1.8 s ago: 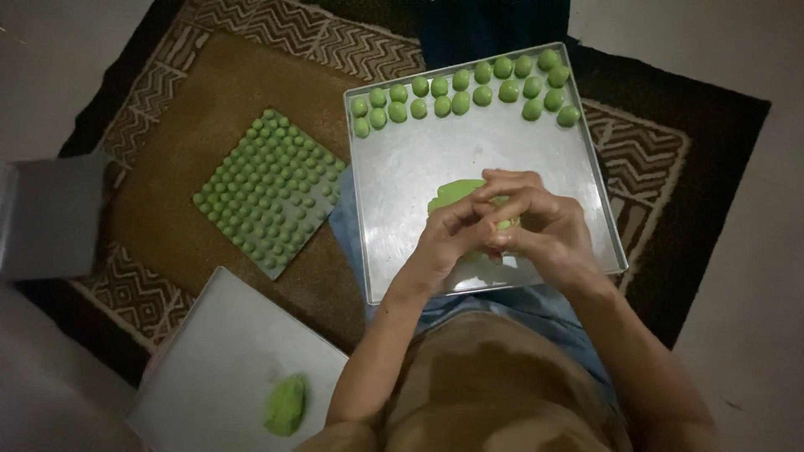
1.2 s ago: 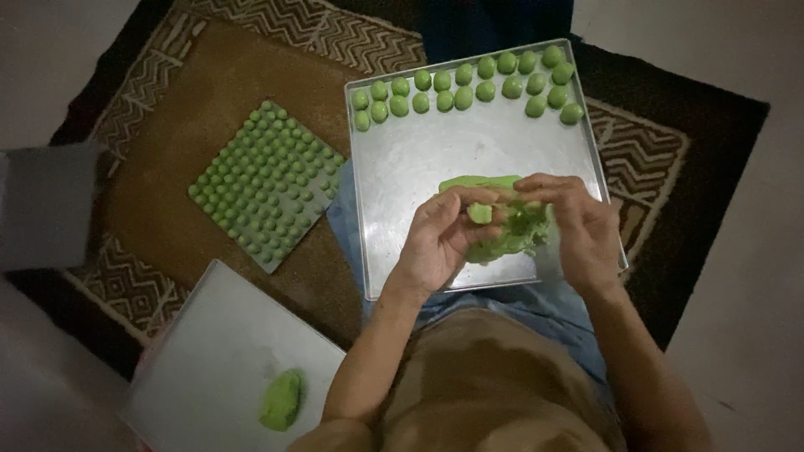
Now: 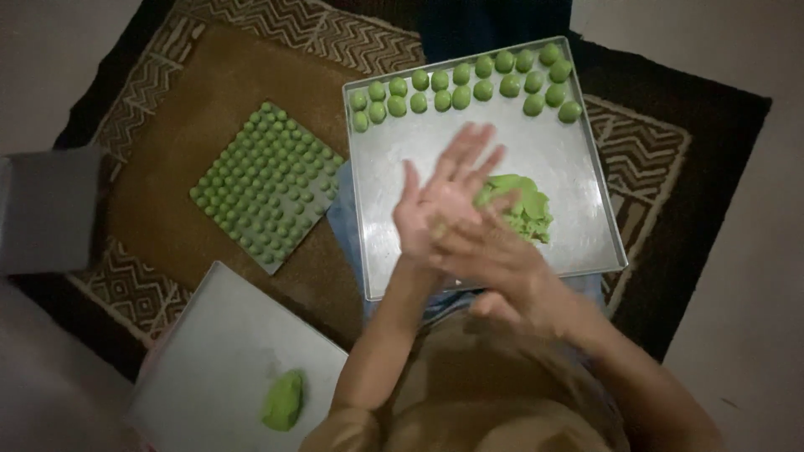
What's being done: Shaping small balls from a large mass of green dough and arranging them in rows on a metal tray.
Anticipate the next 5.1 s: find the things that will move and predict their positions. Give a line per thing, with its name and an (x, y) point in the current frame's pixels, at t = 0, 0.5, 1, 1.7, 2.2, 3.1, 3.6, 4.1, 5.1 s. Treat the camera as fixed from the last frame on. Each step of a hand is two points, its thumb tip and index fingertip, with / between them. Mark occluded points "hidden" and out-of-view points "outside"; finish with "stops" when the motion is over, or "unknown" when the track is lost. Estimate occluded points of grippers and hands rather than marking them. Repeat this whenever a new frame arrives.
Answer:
small green dough ball: (438, 230) (457, 218) (456, 225) (453, 235) (462, 222) (479, 219) (508, 211) (566, 130) (536, 125)
left hand: (404, 157)/(471, 121) (377, 162)/(450, 118) (407, 166)/(488, 130) (392, 165)/(456, 126) (404, 166)/(469, 131) (433, 170)/(505, 146) (478, 185)/(529, 194) (415, 199)/(445, 172) (428, 200)/(448, 175)
right hand: (461, 315)/(426, 253) (474, 271)/(460, 207) (456, 284)/(432, 221) (471, 292)/(451, 235) (478, 275)/(464, 219) (501, 248)/(466, 197) (482, 220)/(494, 200) (563, 144)/(560, 112) (554, 134)/(547, 126)

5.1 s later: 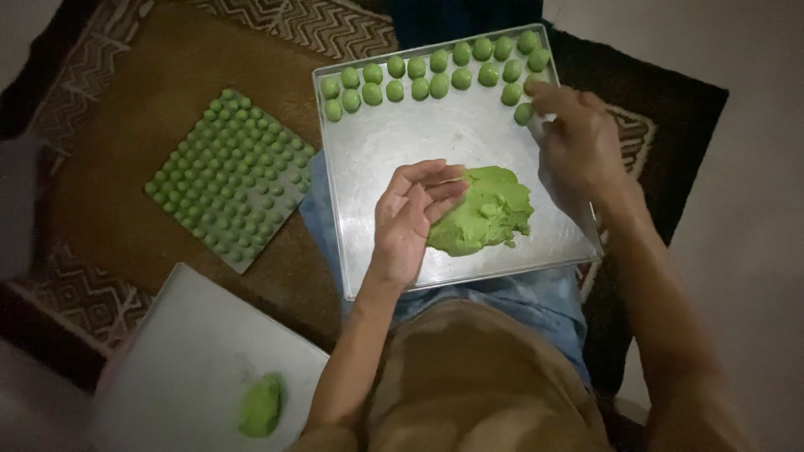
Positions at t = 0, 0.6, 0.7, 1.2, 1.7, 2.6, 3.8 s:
small green dough ball: hidden hidden hidden hidden (532, 176) (545, 188) (476, 197)
left hand: (422, 192)/(440, 166) (456, 179)/(480, 150) (457, 178)/(478, 149) (459, 181)/(476, 156) (460, 179)/(475, 154) (548, 234)/(554, 169) (462, 192)/(475, 176)
right hand: (543, 124)/(535, 115) (517, 198)/(513, 175) (519, 192)/(515, 173) (539, 184)/(533, 176) (532, 175)/(527, 168) (542, 195)/(546, 182) (467, 227)/(473, 162)

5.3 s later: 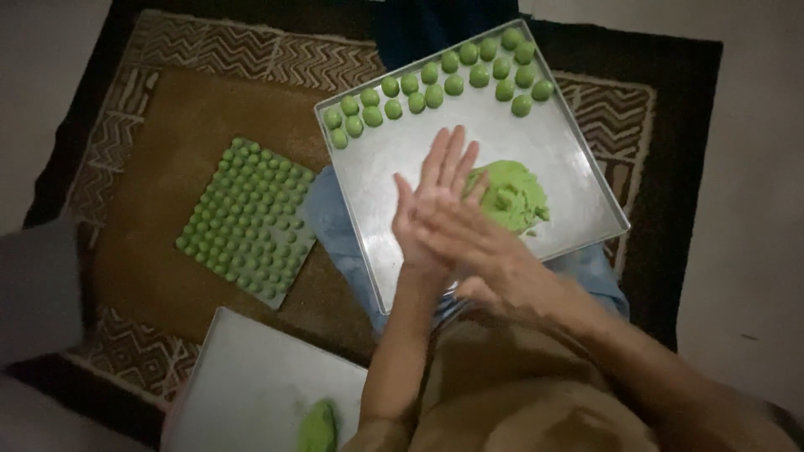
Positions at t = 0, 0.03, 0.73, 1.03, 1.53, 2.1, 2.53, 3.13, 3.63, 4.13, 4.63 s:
small green dough ball: hidden hidden hidden hidden (428, 235) (434, 236) (476, 218) (582, 122) (549, 110) stops
left hand: (399, 173)/(452, 131) (401, 171)/(454, 130) (397, 167)/(461, 125) (395, 169)/(457, 126) (370, 174)/(422, 124) (381, 173)/(435, 126) (458, 191)/(500, 164) (404, 208)/(426, 168) (398, 210)/(422, 180) (407, 208)/(427, 173) (430, 198)/(456, 160)
right hand: (454, 293)/(420, 228) (452, 306)/(413, 241) (445, 306)/(417, 244) (451, 313)/(417, 255) (473, 300)/(434, 258) (485, 301)/(443, 243) (462, 234)/(465, 197) (577, 144)/(586, 105) (553, 119)/(553, 72) (557, 117)/(542, 82) (531, 194)/(525, 175)

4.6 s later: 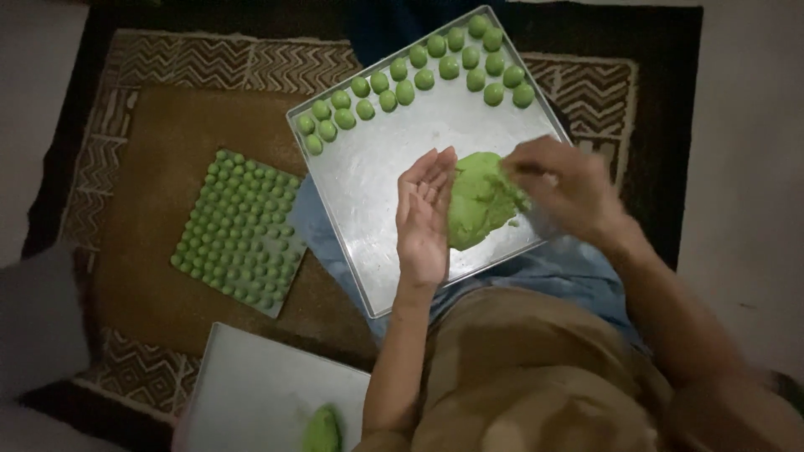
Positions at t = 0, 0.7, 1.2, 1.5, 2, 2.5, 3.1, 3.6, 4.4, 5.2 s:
small green dough ball: hidden (501, 167) (420, 217) hidden hidden hidden hidden (452, 202) (484, 184) (538, 109)
left hand: (409, 194)/(433, 152) (410, 191)/(427, 153) (364, 158)/(404, 112) (350, 169)/(408, 117) (387, 163)/(450, 115) (355, 162)/(413, 110) (368, 164)/(418, 116) (400, 165)/(468, 129) (406, 166)/(458, 126) (413, 179)/(422, 152)
right hand: (515, 180)/(507, 161) (498, 176)/(495, 159) (427, 261)/(413, 223) (449, 266)/(426, 209) (437, 299)/(398, 237) (461, 271)/(420, 237) (457, 289)/(425, 242) (451, 245)/(430, 169) (477, 205)/(471, 169) (544, 113)/(536, 78)

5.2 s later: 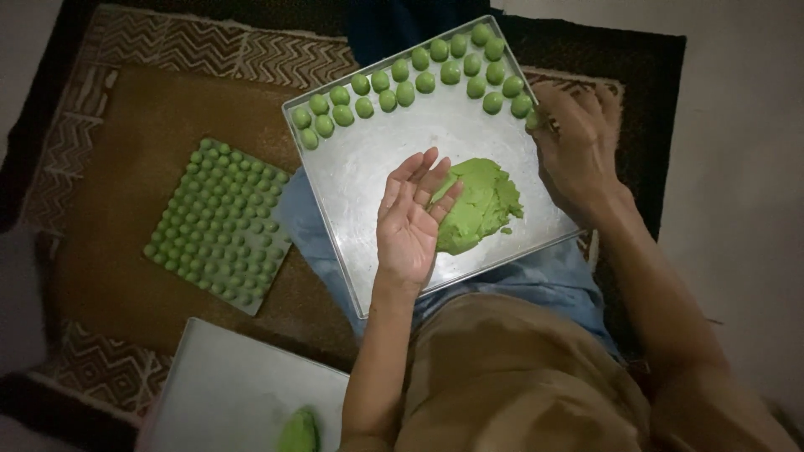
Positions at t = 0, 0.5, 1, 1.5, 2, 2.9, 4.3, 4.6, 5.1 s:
small green dough ball: hidden hidden hidden hidden (515, 188) (494, 179) (488, 207) (490, 205) (531, 153)
left hand: (408, 183)/(419, 157) (407, 182)/(417, 156) (406, 182)/(416, 156) (406, 178)/(417, 152) (407, 179)/(416, 155) (496, 185)/(491, 138) (475, 190)/(485, 178) (496, 206)/(499, 196) (444, 178)/(466, 169)
right hand: (538, 127)/(533, 92) (539, 168)/(541, 140) (498, 216)/(505, 189) (517, 219)/(518, 182) (516, 191)/(512, 182) (500, 190)/(500, 169) (497, 221)/(481, 161) (487, 213)/(479, 176) (530, 158)/(519, 153)

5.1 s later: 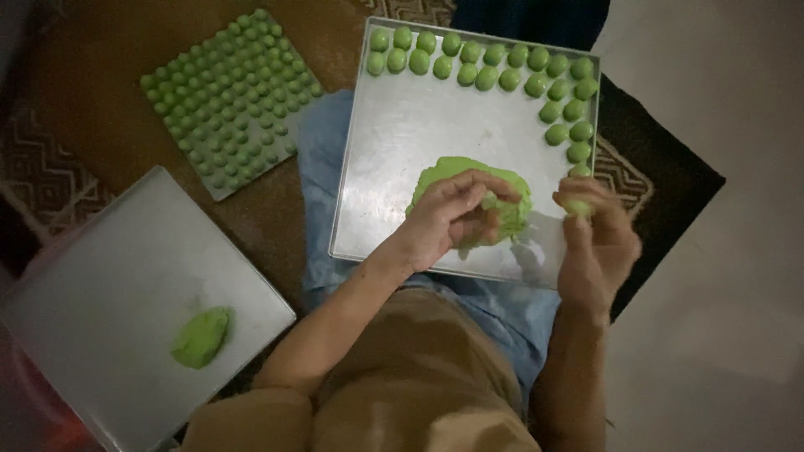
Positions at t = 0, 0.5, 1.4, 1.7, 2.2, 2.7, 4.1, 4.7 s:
small green dough ball: (577, 206) (489, 201) (468, 211) (460, 215) (478, 224) (501, 221) (536, 225) (582, 164)
left hand: (483, 185)/(506, 188) (485, 191)/(504, 158) (441, 136)/(514, 125) (431, 132)/(503, 114) (436, 131)/(514, 122) (476, 146)/(548, 155) (524, 209)/(547, 206) (462, 177)/(486, 160)
right hand: (575, 210)/(564, 200) (517, 229)/(546, 175) (472, 322)/(440, 241) (472, 320)/(447, 234) (514, 294)/(485, 227) (503, 252)/(503, 191) (508, 218)/(541, 194) (569, 168)/(587, 153)

